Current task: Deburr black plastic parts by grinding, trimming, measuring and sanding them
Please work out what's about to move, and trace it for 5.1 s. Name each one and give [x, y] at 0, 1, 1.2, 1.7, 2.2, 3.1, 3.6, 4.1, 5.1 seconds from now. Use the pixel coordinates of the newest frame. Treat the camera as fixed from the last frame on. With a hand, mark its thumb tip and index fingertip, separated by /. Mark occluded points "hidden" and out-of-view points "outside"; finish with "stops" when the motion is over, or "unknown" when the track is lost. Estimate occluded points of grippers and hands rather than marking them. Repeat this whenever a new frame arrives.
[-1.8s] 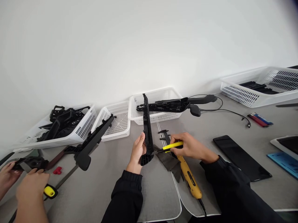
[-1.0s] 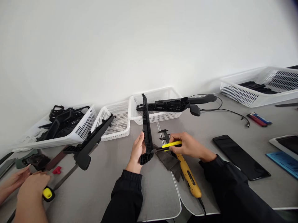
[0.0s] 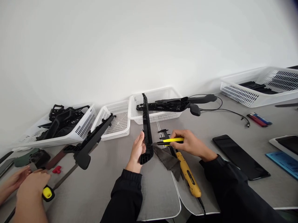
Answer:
yellow utility knife: [171, 141] [165, 149] [166, 149] [166, 146] [168, 145] [166, 149] [166, 145] [171, 143] [181, 140]
right hand: [170, 145]/[173, 145] [167, 152]/[169, 152] [167, 152]/[169, 152] [167, 150]/[170, 150] [170, 149]/[172, 149] [168, 151]/[170, 151] [167, 149]/[169, 150] [172, 146]/[174, 147] [177, 133]/[181, 139]

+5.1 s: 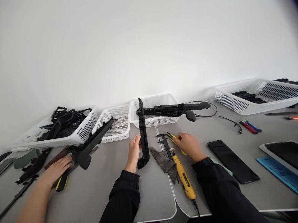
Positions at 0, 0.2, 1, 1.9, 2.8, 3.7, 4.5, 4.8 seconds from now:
long black plastic part: [143, 133] [139, 134] [153, 144] [163, 164] [162, 170] stops
yellow utility knife: [177, 142] [177, 144] [185, 145] stops
white and green sanding pad: [220, 164] [220, 164] [209, 164] [169, 141] [178, 136] [178, 137] [173, 139] [169, 144]
left hand: [141, 134]/[142, 136] [141, 135]/[138, 141] [154, 143]/[153, 135] [160, 143]/[159, 137] [167, 153]/[163, 138] [168, 152]/[164, 138] [166, 149]/[158, 135] [167, 153]/[158, 135]
right hand: [175, 138]/[178, 143] [174, 137]/[177, 140] [207, 167]/[205, 158] [163, 137]/[164, 141] [172, 135]/[174, 135] [171, 134]/[174, 135] [166, 137]/[169, 138] [163, 140]/[168, 141]

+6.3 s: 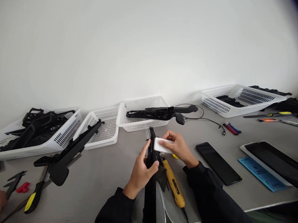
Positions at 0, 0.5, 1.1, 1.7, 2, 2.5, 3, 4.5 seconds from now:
white and green sanding pad: [163, 146] [169, 144] [168, 152] [167, 145] [166, 143] [166, 150] [165, 151] [161, 141]
left hand: [158, 159]/[150, 140] [163, 166]/[157, 143] [162, 165]/[156, 142] [161, 163]/[154, 142] [162, 164]/[155, 142] [161, 164]/[155, 142] [159, 161]/[152, 141] [157, 160]/[151, 141]
right hand: [157, 142]/[164, 143] [163, 140]/[169, 140] [161, 148]/[168, 147] [160, 142]/[167, 142] [161, 137]/[167, 140] [158, 147]/[165, 145] [157, 151]/[163, 147] [161, 145]/[155, 136]

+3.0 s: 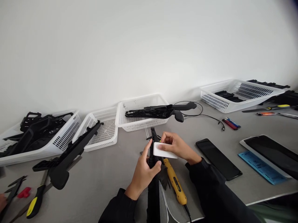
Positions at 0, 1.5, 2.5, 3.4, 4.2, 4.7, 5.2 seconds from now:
white and green sanding pad: [164, 150] [161, 140] [158, 142] [156, 148] [160, 138] [161, 139] [160, 137]
left hand: [160, 160]/[152, 140] [157, 159]/[151, 140] [154, 154]/[147, 138] [153, 153]/[145, 137] [156, 155]/[148, 138] stops
right hand: [156, 150]/[163, 146] [160, 144]/[154, 135] [157, 149]/[151, 137] [156, 153]/[148, 141] [159, 143]/[153, 132] [163, 143]/[153, 133] [161, 141]/[153, 131]

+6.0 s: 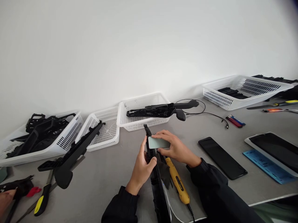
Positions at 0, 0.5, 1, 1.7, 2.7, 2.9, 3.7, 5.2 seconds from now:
long black plastic part: [156, 177] [157, 173] [153, 174] [154, 174] [151, 174] [151, 175] [150, 173] [149, 172]
white and green sanding pad: [159, 143] [159, 142] [161, 153] [160, 151] [162, 150] [161, 152] [161, 150] [157, 144]
left hand: [155, 154]/[145, 136] [147, 150]/[144, 136] [146, 148]/[147, 138] [147, 146]/[146, 137] [150, 147]/[144, 138] [149, 147]/[143, 138] [141, 146]/[144, 138] [142, 143]/[145, 138]
right hand: [160, 148]/[150, 138] [158, 138]/[158, 145] [154, 152]/[158, 150] [154, 149]/[159, 148] [156, 149]/[161, 148] [155, 151]/[160, 149] [154, 148]/[159, 147] [155, 149]/[150, 142]

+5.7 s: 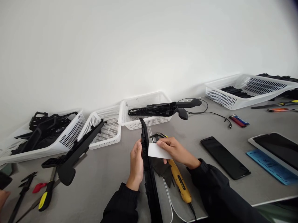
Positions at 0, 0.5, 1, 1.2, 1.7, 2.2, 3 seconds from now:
white and green sanding pad: [159, 151] [160, 156] [158, 156] [158, 158] stops
right hand: [156, 142]/[160, 152] [152, 152]/[157, 153] [151, 153]/[156, 155] [151, 153]/[156, 155] [150, 152]/[155, 155] [149, 153]/[156, 156] [149, 155]/[155, 156]

